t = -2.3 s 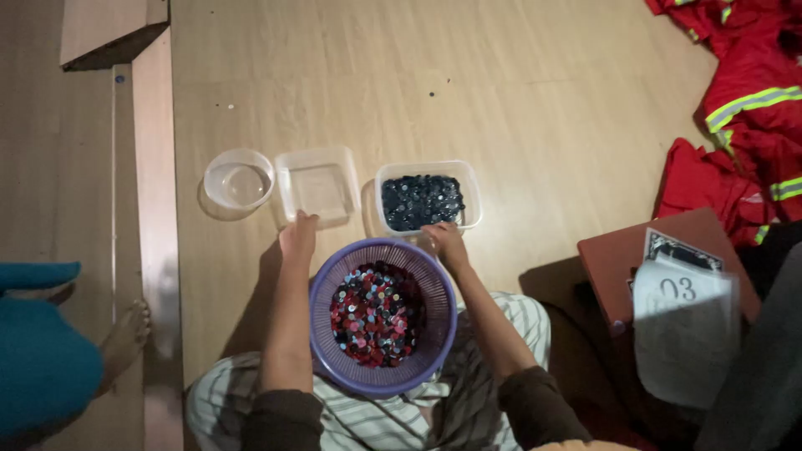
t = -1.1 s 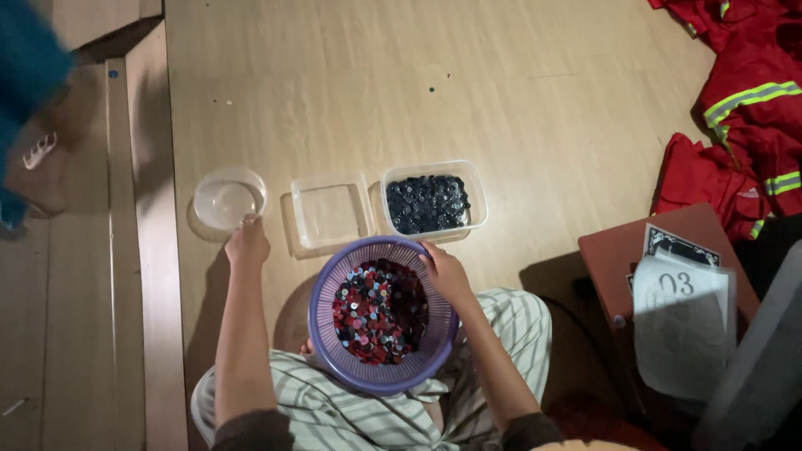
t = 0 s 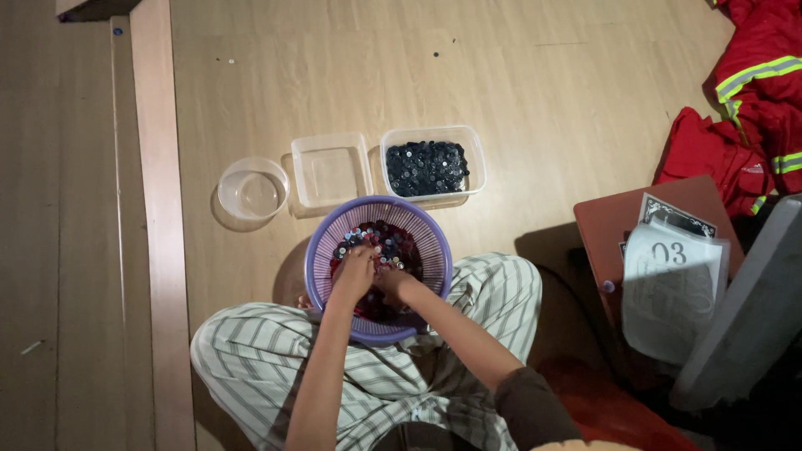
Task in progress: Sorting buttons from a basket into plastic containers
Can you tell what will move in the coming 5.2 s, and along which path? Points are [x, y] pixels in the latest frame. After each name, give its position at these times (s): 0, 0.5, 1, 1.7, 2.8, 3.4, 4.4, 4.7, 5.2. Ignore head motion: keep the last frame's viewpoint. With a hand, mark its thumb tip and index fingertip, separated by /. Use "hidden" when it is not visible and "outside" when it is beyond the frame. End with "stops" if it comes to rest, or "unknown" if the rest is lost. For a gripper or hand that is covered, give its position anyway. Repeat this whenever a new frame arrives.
left hand: [372, 262]/[377, 254] [372, 281]/[373, 265] [375, 274]/[374, 261] [381, 253]/[378, 246] [373, 244]/[377, 238] [373, 245]/[378, 239] [374, 249]/[376, 241] [372, 248]/[372, 239] [379, 257]/[382, 250]
right hand: [380, 302]/[372, 282] [397, 257]/[399, 250] [392, 254]/[387, 254] [391, 247]/[386, 238] [402, 251]/[396, 237] [395, 249]/[392, 236] [394, 252]/[385, 237] [396, 251]/[386, 233] [408, 271]/[386, 239]

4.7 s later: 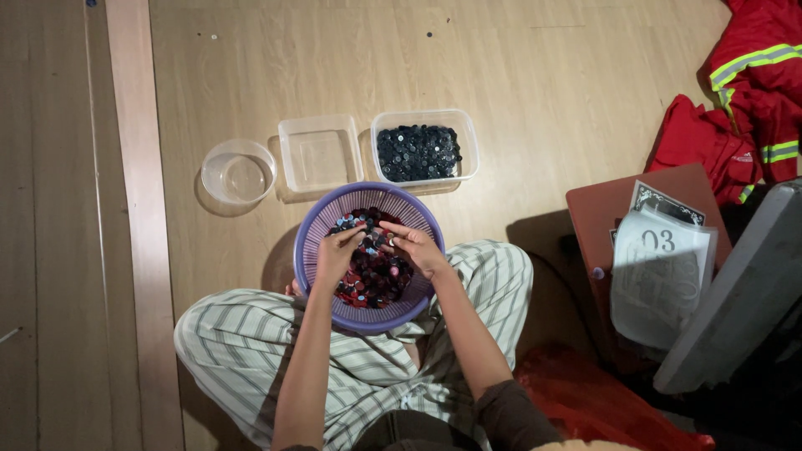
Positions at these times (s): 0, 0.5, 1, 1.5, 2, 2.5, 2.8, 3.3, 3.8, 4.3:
left hand: [365, 237]/[365, 227] [372, 246]/[376, 239] [406, 188]/[400, 166] [351, 251]/[348, 242] [373, 306]/[371, 275] [378, 297]/[374, 270] [368, 258]/[362, 246] [366, 244]/[369, 248] [354, 241]/[368, 234] [361, 251]/[365, 236]
right hand: [390, 240]/[379, 221] [401, 260]/[379, 227] [389, 256]/[375, 245] [410, 176]/[418, 156] [382, 279]/[379, 275] [383, 274]/[383, 272] [378, 257]/[377, 239] [392, 244]/[391, 237] [396, 245]/[391, 235] [382, 247]/[383, 230]

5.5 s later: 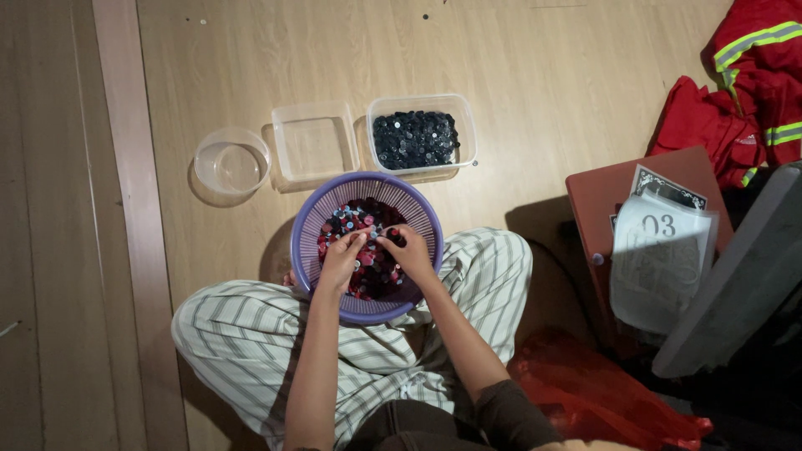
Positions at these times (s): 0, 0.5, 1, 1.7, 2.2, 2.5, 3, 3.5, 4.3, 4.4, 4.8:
small dark button: [475, 163] [475, 163] [475, 163] [475, 163] [475, 163] [475, 163] [475, 163] [475, 163] [465, 171] [465, 176] [456, 136]
left hand: [364, 235]/[371, 226] [365, 237]/[370, 227] [363, 236]/[369, 230] [360, 232]/[365, 225] [366, 241]/[364, 235] [357, 239]/[357, 237] [385, 220]/[381, 215] [414, 172]/[408, 157] [378, 277]/[376, 235] [383, 286]/[377, 242] [376, 277]/[381, 256]
right hand: [377, 238]/[383, 233] [373, 242]/[374, 239] [370, 245]/[370, 240] [377, 237]/[377, 232] [386, 228]/[384, 224] [389, 228]/[387, 225] [418, 154]/[421, 149] [472, 173]/[479, 160] [470, 167]/[465, 175] [460, 180]/[463, 178] [454, 145]/[456, 137]

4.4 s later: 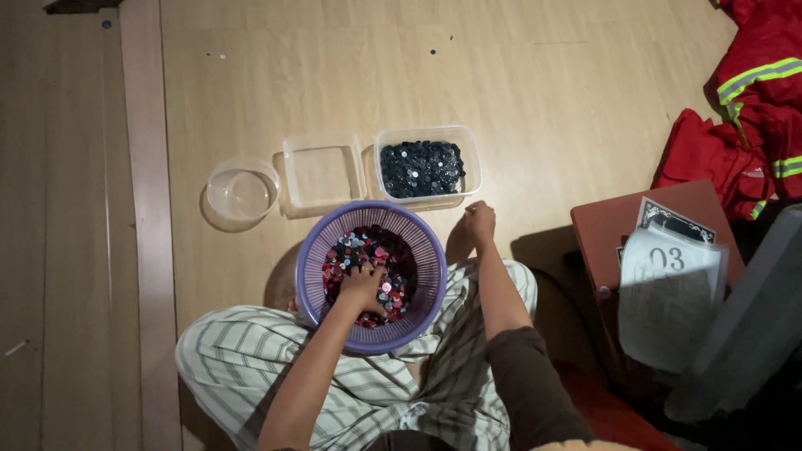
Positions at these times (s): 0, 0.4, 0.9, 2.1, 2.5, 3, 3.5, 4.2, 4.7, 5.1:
small dark button: [471, 208] [463, 173] hidden hidden hidden hidden hidden hidden hidden hidden
left hand: [388, 318]/[383, 273] [382, 307]/[387, 286] [354, 253]/[358, 249] [366, 253]/[363, 237] [369, 252]/[365, 241] [361, 245]/[359, 238] [361, 244]/[360, 236] [375, 255]/[376, 248] [373, 256]/[373, 248] [368, 253]/[368, 244]
right hand: [467, 211]/[469, 209] [461, 179]/[462, 171] [379, 265]/[376, 264] [375, 244]/[374, 231] [374, 246]/[369, 229] [382, 240]/[371, 230] [387, 240]/[374, 229] [378, 245]/[365, 233] [378, 243]/[371, 233] [382, 241]/[374, 229]

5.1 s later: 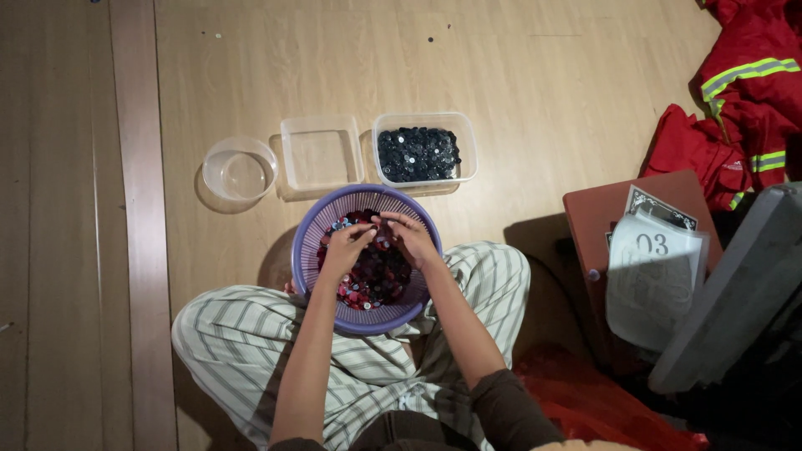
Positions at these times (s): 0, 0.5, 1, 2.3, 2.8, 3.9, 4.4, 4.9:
left hand: [375, 234]/[374, 226] [372, 230]/[372, 223] [371, 228]/[368, 222] [369, 233]/[370, 225] [368, 235]/[372, 227] [360, 245]/[365, 231] [366, 306]/[376, 282] [357, 236]/[360, 222]
right hand: [388, 224]/[380, 212] [387, 223]/[382, 212] [389, 221]/[381, 208] [409, 205]/[398, 194] [427, 156]/[419, 148] [375, 236]/[375, 232] [376, 297]/[375, 284] [373, 236]/[371, 229]

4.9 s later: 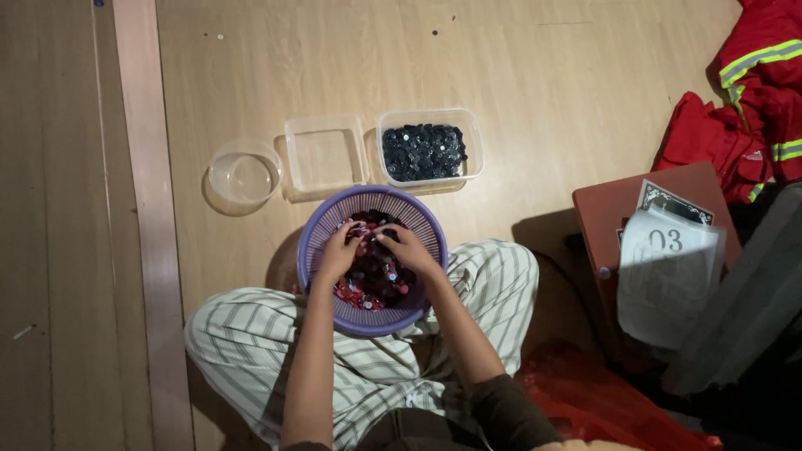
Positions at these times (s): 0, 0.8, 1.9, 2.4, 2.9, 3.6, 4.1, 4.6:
left hand: [361, 235]/[364, 221] [354, 227]/[362, 213] [364, 237]/[371, 220] [362, 227]/[364, 218] [368, 227]/[364, 231] [352, 221]/[365, 225] [360, 235]/[366, 228] [365, 233]/[366, 240]
right hand: [377, 235]/[374, 228] [394, 218]/[378, 216] [382, 224]/[380, 218] [383, 222]/[378, 217] [389, 217]/[384, 213] [394, 215]/[385, 216] [377, 231]/[377, 222] [375, 230]/[372, 219]

